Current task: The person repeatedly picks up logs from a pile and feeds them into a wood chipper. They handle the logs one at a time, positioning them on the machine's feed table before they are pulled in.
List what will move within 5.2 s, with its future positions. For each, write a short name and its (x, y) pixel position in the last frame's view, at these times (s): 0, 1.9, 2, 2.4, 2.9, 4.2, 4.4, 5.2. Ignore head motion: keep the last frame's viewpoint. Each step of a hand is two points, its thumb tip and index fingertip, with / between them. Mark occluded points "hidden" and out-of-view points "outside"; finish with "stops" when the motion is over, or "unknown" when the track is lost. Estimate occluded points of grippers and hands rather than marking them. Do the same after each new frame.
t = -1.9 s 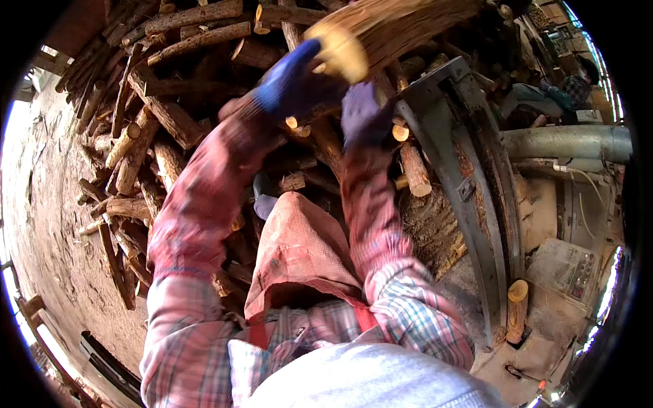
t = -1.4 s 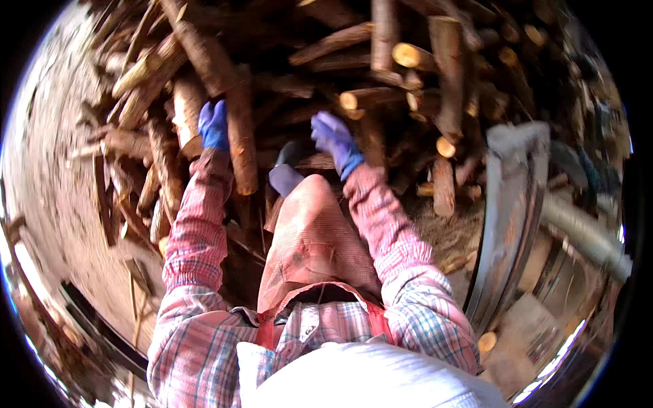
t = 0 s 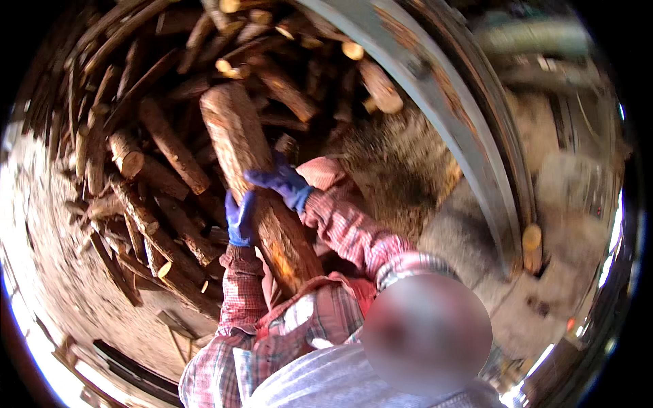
short orange-brown log: hidden (128, 152) (128, 152) (135, 156) (157, 183) (503, 168) (510, 181) hidden
left hand: (245, 194)/(243, 182) (205, 214)/(204, 210) (171, 190)/(170, 190) (139, 153)/(133, 147) (156, 202)/(162, 196) (493, 239)/(483, 220) (418, 233)/(403, 226) (210, 224)/(212, 223)
right hand: (250, 179)/(249, 153) (224, 172)/(229, 168) (190, 152)/(198, 151) (129, 143)/(132, 151) (171, 169)/(172, 184) (511, 199)/(527, 175) (512, 191)/(530, 173) (199, 188)/(200, 171)

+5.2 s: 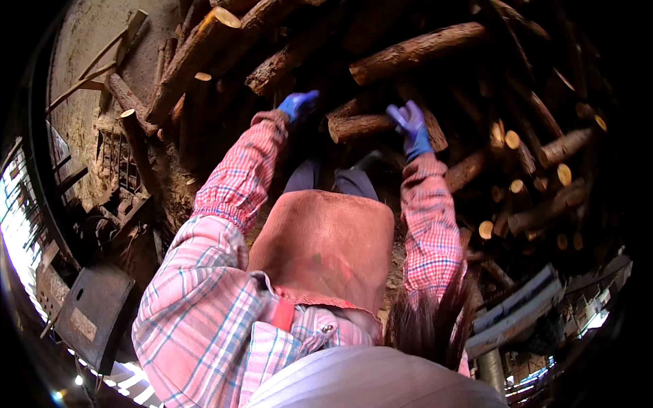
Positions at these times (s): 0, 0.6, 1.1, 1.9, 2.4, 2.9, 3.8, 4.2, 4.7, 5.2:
shaggy log with branch stubs: (372, 22) (364, 54) (416, 71) (385, 319) outside (372, 402) hidden hidden hidden hidden
long log with yellow notch: outside outside outside outside outside outside outside (208, 72) (186, 115) (185, 247)
left hand: (317, 104)/(317, 104) (348, 32)/(346, 24) (392, 100)/(390, 96) (392, 314)/(399, 305) outside/(389, 403) (282, 312)/(276, 300) (173, 193)/(189, 190) (190, 103)/(208, 94) (201, 121)/(208, 109) (206, 189)/(223, 193)
right hand: (390, 110)/(405, 102) (387, 28)/(385, 20) (439, 101)/(418, 91) (393, 315)/(395, 287) (391, 404)/(410, 400) (401, 389)/(411, 396) (230, 204)/(245, 184) (185, 48)/(196, 31) (198, 110)/(217, 93) (210, 257)/(227, 229)

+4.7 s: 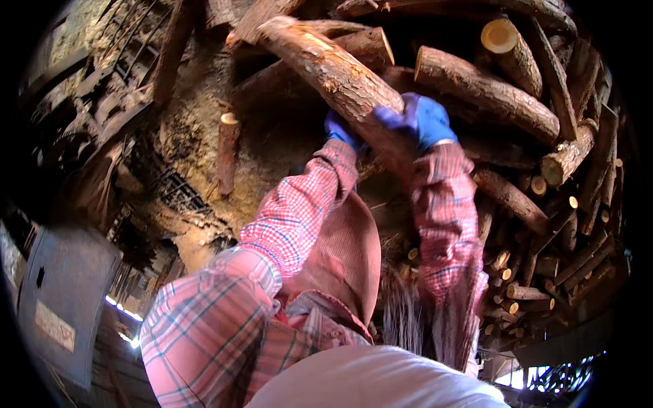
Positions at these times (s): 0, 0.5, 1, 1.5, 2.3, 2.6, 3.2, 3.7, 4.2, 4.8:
long log with yellow notch: (342, 87) (340, 347) (339, 407) (335, 403) (327, 407) stops
thick reddish log with scar: (260, 17) (260, 17) (260, 17) (260, 17) (260, 17) (260, 17) (273, 6) (297, 28) (253, 271) (334, 385)
left hand: (339, 98)/(354, 87) (333, 231)/(353, 245) (371, 365)/(379, 355) (345, 393)/(345, 387) (282, 308)/(285, 301) (216, 219)/(224, 219) (246, 12)/(251, 13) (290, 7)/(296, 18) (253, 204)/(273, 201) (338, 390)/(354, 380)
right hand: (381, 115)/(403, 105) (340, 329)/(357, 299) (330, 365)/(355, 356) (332, 387)/(345, 388) (313, 341)/(329, 338) (296, 307)/(313, 291) (291, 87)/(309, 75) (325, 54)/(310, 51) (269, 260)/(264, 224) (338, 379)/(346, 372)

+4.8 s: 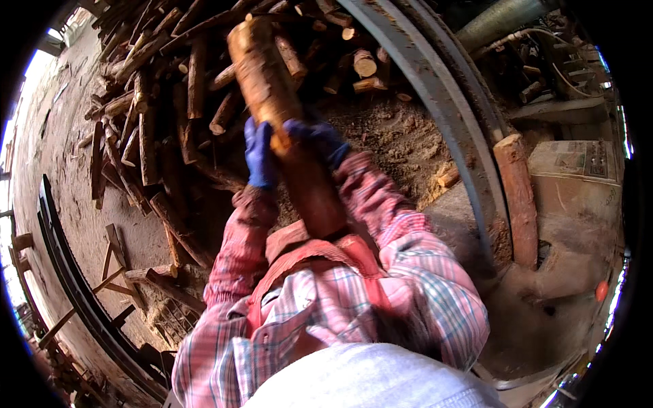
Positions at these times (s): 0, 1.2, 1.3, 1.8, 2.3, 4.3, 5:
curved dark reddish log: (187, 229) (187, 229) (187, 229) (187, 229) (180, 225) (459, 48) hidden
left hand: (264, 124)/(259, 113) (262, 210)/(261, 210) (242, 244)/(249, 243) (248, 246)/(253, 243) (212, 220)/(220, 211) (377, 146)/(356, 147) (222, 256)/(227, 261)
right hand: (292, 125)/(283, 121) (277, 199)/(271, 192) (267, 201)/(263, 189) (180, 200)/(179, 185) (164, 194)/(168, 190) (446, 69)/(453, 57) (232, 150)/(235, 145)

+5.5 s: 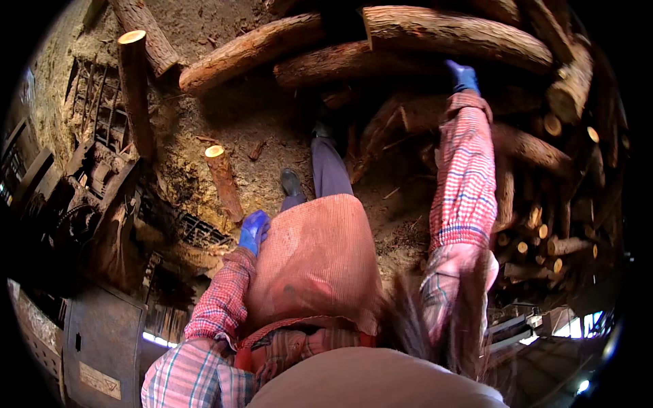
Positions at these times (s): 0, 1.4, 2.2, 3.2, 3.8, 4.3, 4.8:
brown log with yellow patch: (357, 63) (313, 297) (416, 373) hidden hidden hidden (360, 380)
slightly curved tan log: (250, 51) (250, 51) (250, 51) (250, 51) (255, 50) (282, 100) (284, 235)
left hand: (265, 215)/(266, 217) (318, 348)/(302, 321) (376, 371)/(386, 360) (207, 244)/(218, 242) (183, 68)/(196, 76) (222, 147)/(208, 137) (209, 264)/(216, 252)
right hand: (440, 62)/(453, 63) (347, 319)/(324, 303) (416, 365)/(429, 367) (318, 279)/(327, 261) (345, 176)/(350, 170) (317, 81)/(305, 67) (271, 286)/(300, 240)

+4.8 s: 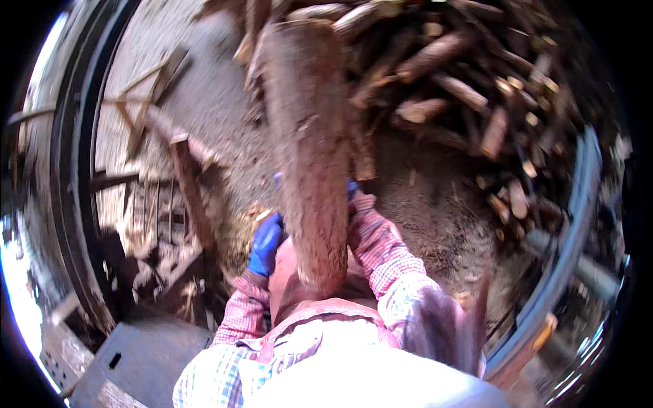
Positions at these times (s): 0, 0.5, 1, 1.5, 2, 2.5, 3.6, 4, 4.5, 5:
slightly curved tan log: (309, 153) (468, 255) (570, 304) (557, 291) hidden hidden hidden (533, 351) (533, 351) hidden
small thin split log: (271, 232) (271, 232) (271, 232) (271, 232) (271, 232) (267, 226) (319, 278) (469, 240) (575, 280) (567, 289)
left hand: (274, 239)/(276, 225) (430, 223)/(444, 209) (564, 310)/(567, 294) (400, 294)/(388, 294) (329, 304)/(330, 309) (279, 227)/(262, 231) (334, 292)/(312, 283) (460, 325)/(457, 313) (521, 300)/(519, 281) (467, 293)/(450, 274)
right hand: (311, 172)/(318, 146) (442, 295)/(469, 248) (568, 317)/(574, 303) (556, 292)/(562, 290) (448, 272)/(446, 259) (452, 259)/(454, 264) (386, 238)/(375, 236) (479, 252)/(469, 241) (571, 288)/(579, 278) (553, 268)/(563, 264)

